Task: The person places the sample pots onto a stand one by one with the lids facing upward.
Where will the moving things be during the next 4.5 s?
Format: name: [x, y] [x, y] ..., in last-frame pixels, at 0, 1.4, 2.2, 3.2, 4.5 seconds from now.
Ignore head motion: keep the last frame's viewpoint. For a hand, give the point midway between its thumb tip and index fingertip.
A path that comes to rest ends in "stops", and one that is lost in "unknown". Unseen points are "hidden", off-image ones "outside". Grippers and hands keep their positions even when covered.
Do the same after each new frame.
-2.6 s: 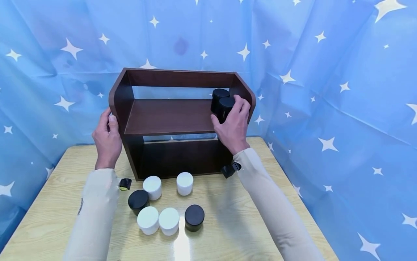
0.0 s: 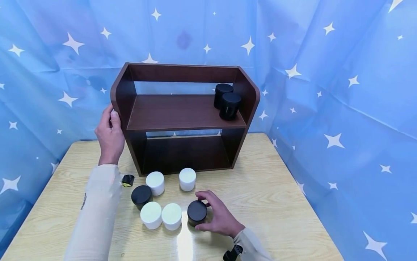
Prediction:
black sample pot: [197, 213] [197, 214] [197, 214] [201, 209] [213, 169]
right hand: [200, 211] [200, 214] [199, 215] [203, 210] [215, 169]

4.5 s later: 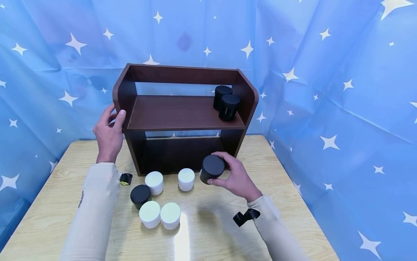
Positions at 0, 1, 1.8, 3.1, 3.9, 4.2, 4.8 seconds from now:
black sample pot: [212, 168] [212, 146] [212, 128] [206, 113] [204, 108] [203, 105] [201, 101]
right hand: [214, 168] [214, 145] [215, 126] [211, 110] [209, 104] [208, 102] [207, 99]

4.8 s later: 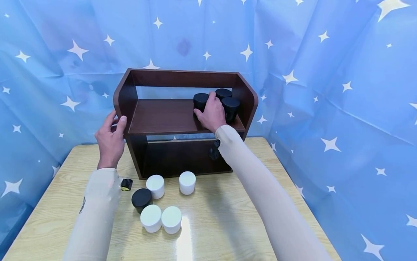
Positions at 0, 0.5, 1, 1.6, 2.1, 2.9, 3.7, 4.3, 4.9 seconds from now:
right hand: [207, 102] [205, 98] [206, 96] [207, 95] [207, 96] [206, 91] [174, 134] [158, 182] [153, 197]

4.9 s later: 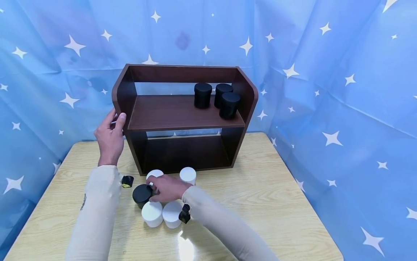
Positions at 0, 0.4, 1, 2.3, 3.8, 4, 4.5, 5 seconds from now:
black sample pot: [143, 196] [141, 196] [140, 195] [141, 190] [158, 175] [160, 172] [161, 173] [167, 166]
right hand: [154, 194] [148, 194] [145, 195] [146, 189] [159, 172] [163, 170] [164, 171] [171, 163]

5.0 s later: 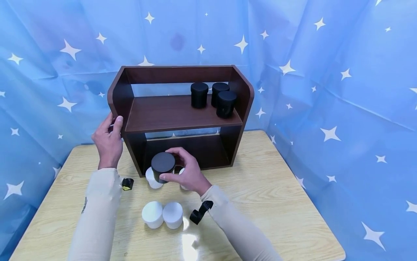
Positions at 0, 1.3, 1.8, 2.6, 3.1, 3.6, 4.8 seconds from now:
black sample pot: [164, 167] [194, 127] [202, 118] [205, 112] [204, 110] [203, 108] [202, 103]
right hand: [168, 164] [200, 123] [208, 113] [211, 108] [210, 108] stops

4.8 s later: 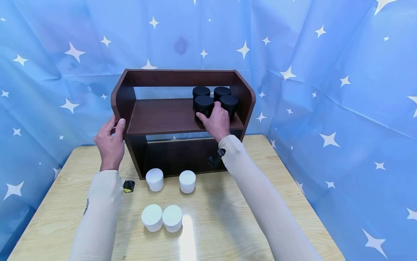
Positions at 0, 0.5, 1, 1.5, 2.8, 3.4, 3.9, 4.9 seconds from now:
right hand: [211, 108] [211, 108] [210, 109] [212, 110] [195, 154] [191, 171] [192, 176] [190, 182]

